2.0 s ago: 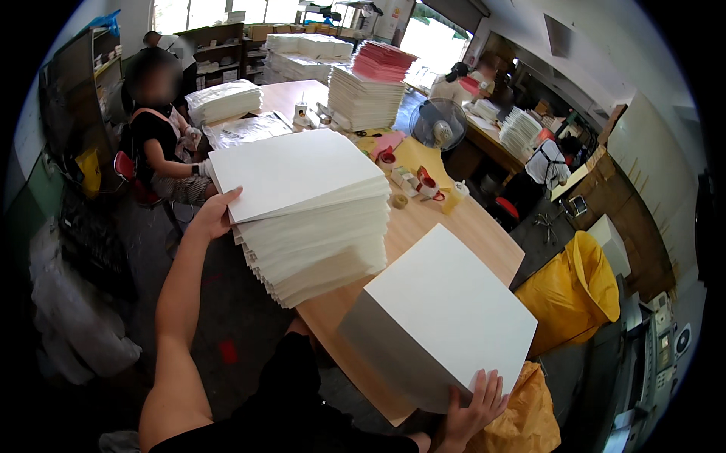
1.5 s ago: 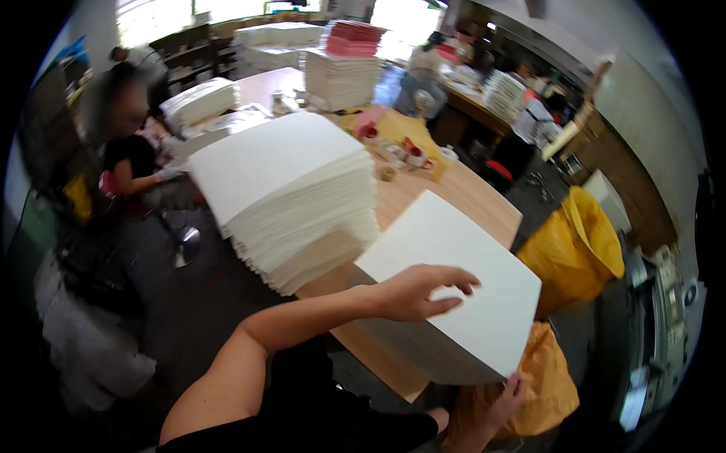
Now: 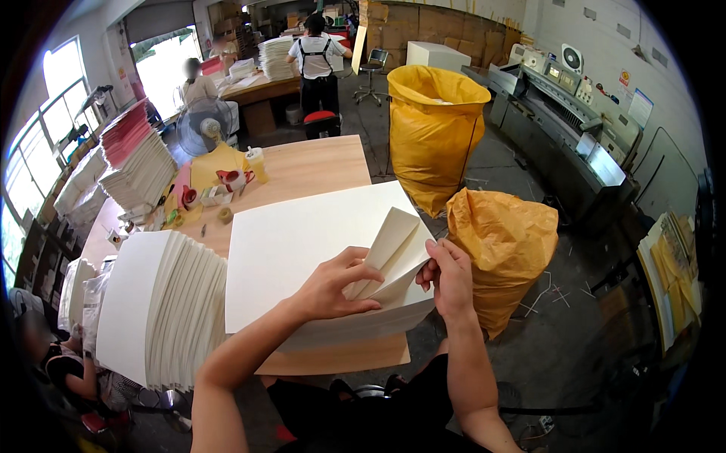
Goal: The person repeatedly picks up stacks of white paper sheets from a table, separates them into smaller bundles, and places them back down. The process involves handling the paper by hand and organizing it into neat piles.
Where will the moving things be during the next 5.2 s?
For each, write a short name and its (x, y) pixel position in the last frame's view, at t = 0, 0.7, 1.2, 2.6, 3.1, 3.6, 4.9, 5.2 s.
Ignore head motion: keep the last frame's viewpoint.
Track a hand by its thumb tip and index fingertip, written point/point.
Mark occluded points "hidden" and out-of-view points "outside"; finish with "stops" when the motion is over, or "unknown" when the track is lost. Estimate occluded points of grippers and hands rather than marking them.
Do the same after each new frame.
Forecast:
bundle of white paper sheets: (383, 258) (385, 258) (385, 257) (318, 245) (322, 243) (321, 243) (323, 244) (328, 243)
left hand: (377, 306)/(381, 279) (374, 299)/(381, 274) (373, 303)/(381, 275) (375, 298)/(385, 277) (374, 294)/(387, 267) (375, 301)/(384, 271) (374, 303)/(390, 275) (362, 308)/(382, 269)
right hand: (430, 239)/(436, 264) (429, 243)/(433, 269) (433, 255)/(441, 273) (422, 250)/(430, 269) (422, 247)/(427, 266) (426, 242)/(432, 266) (400, 298)/(409, 285) (379, 320)/(381, 294)

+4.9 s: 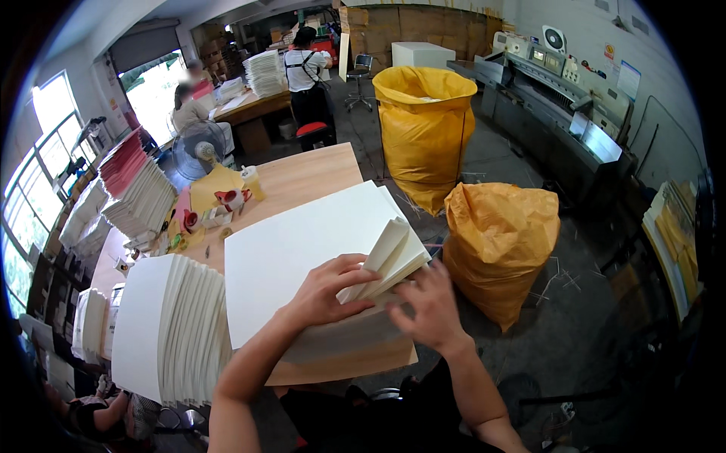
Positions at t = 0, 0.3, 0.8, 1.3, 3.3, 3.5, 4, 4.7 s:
bundle of white paper sheets: (318, 254) (324, 252) (323, 269) (317, 276) (144, 325) hidden hidden hidden
left hand: (370, 306)/(381, 278) (359, 313)/(374, 273) (266, 353)/(263, 349) (279, 354)/(281, 335) (258, 348)/(248, 328) (259, 342)/(251, 322) (255, 342)/(246, 324) (211, 345)/(198, 322)
right hand: (394, 300)/(402, 286) (377, 322)/(378, 297) (378, 321)/(386, 299) (389, 308)/(391, 280) (411, 337)/(414, 341) (416, 346)/(421, 350) (409, 340)/(414, 339) (411, 336)/(416, 330)

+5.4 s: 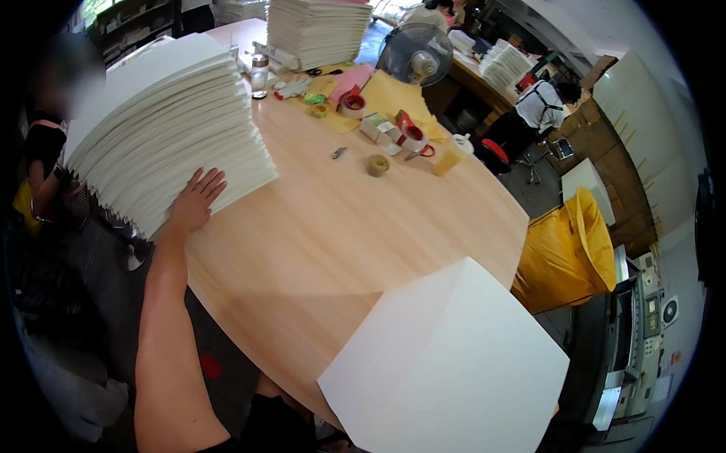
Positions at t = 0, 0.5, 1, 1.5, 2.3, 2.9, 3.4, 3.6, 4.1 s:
squared block of white paper sheets: (448, 365) (448, 365) (473, 384) (488, 398) (522, 449) stops
fanned bundle of white paper sheets: hidden hidden hidden hidden (528, 433) (541, 423) (540, 424) (533, 432) (531, 432)
left hand: (211, 211)/(225, 181) (302, 325)/(324, 300) (330, 370)/(343, 334) (364, 398)/(381, 357) (492, 443)/(508, 432) (496, 443)/(529, 428) (496, 450)/(522, 439) (485, 451)/(513, 444) (483, 451)/(513, 445)
right hand: (400, 423)/(407, 420) (430, 427)/(426, 425) (515, 445)/(520, 420) (515, 448)/(521, 424) (553, 438)/outside (548, 436)/(530, 450) (545, 435)/(527, 447) (554, 436)/(536, 450) (554, 434)/(536, 449)

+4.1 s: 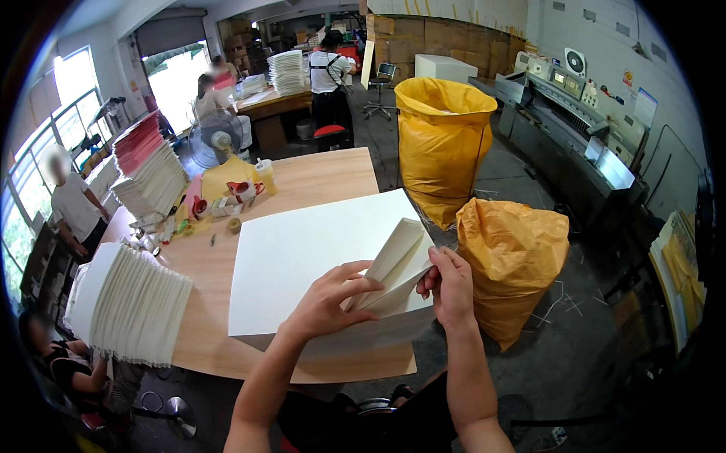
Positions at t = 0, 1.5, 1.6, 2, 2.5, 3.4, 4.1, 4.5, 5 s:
fanned bundle of white paper sheets: (391, 265) (317, 254) (318, 256) (323, 254) (324, 252) (320, 254) (329, 255) (330, 254) (323, 253)
left hand: (371, 311)/(380, 286) (365, 290)/(381, 283) (366, 291)/(381, 283) (375, 305)/(379, 286) (371, 293)/(382, 273) (372, 302)/(382, 281) (379, 315)/(396, 287) (378, 305)/(387, 272) (367, 291)/(389, 277)
right hand: (434, 246)/(435, 271) (432, 291)/(452, 304) (434, 287)/(452, 301) (418, 257)/(424, 279) (427, 256)/(428, 279) (434, 253)/(433, 279) (386, 325)/(386, 308) (416, 310)/(417, 300) (434, 257)/(437, 280)

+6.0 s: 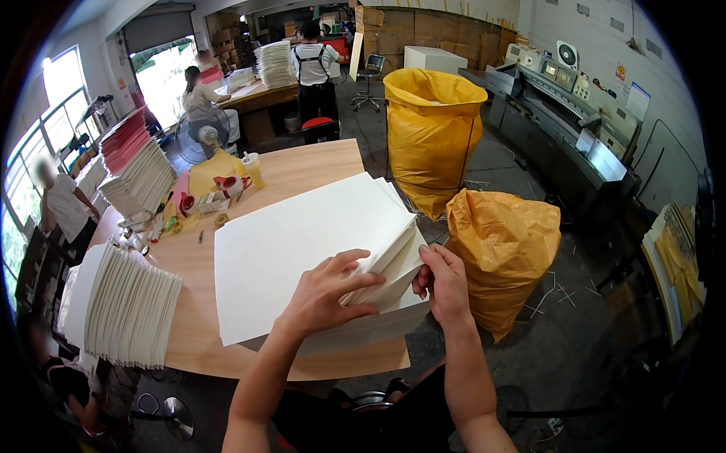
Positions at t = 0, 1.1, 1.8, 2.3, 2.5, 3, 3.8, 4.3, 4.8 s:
fanned bundle of white paper sheets: (309, 249) (312, 248) (320, 248) (321, 246) (317, 247) (330, 277) (179, 306) (219, 329) (204, 331)
left hand: (373, 303)/(379, 280) (367, 299)/(378, 281) (365, 310)/(390, 277) (337, 303)/(349, 270) (248, 318)/(237, 308) (243, 360)/(248, 352) (195, 377)/(189, 364) (227, 376)/(227, 367) (335, 292)/(346, 276)
right hand: (423, 244)/(426, 269) (423, 247)/(428, 270) (377, 325)/(376, 300) (371, 323)/(379, 291) (372, 323)/(383, 294) (382, 317)/(389, 298) (386, 312)/(398, 282) (386, 314)/(399, 282) (443, 281)/(445, 290)

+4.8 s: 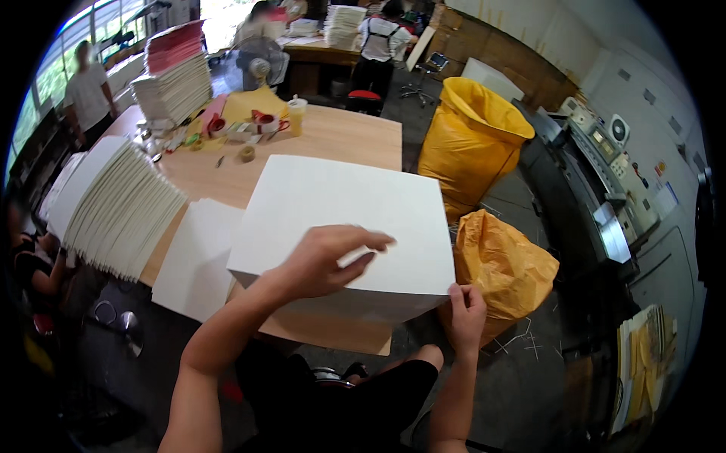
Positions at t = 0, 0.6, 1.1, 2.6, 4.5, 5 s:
bundle of white paper sheets: hidden (415, 252) (413, 239) (420, 250) (356, 215) (361, 216)
left hand: (367, 260)/(385, 247) (388, 291)/(401, 264) (379, 265)/(400, 255) (382, 287)/(400, 261) (388, 282)/(407, 257) (391, 274)/(411, 235)
right hand: (456, 285)/(453, 294) (461, 254)/(459, 277) (444, 251)/(440, 268) (472, 263)/(463, 283) (450, 247)/(441, 267) (462, 248)/(445, 270)

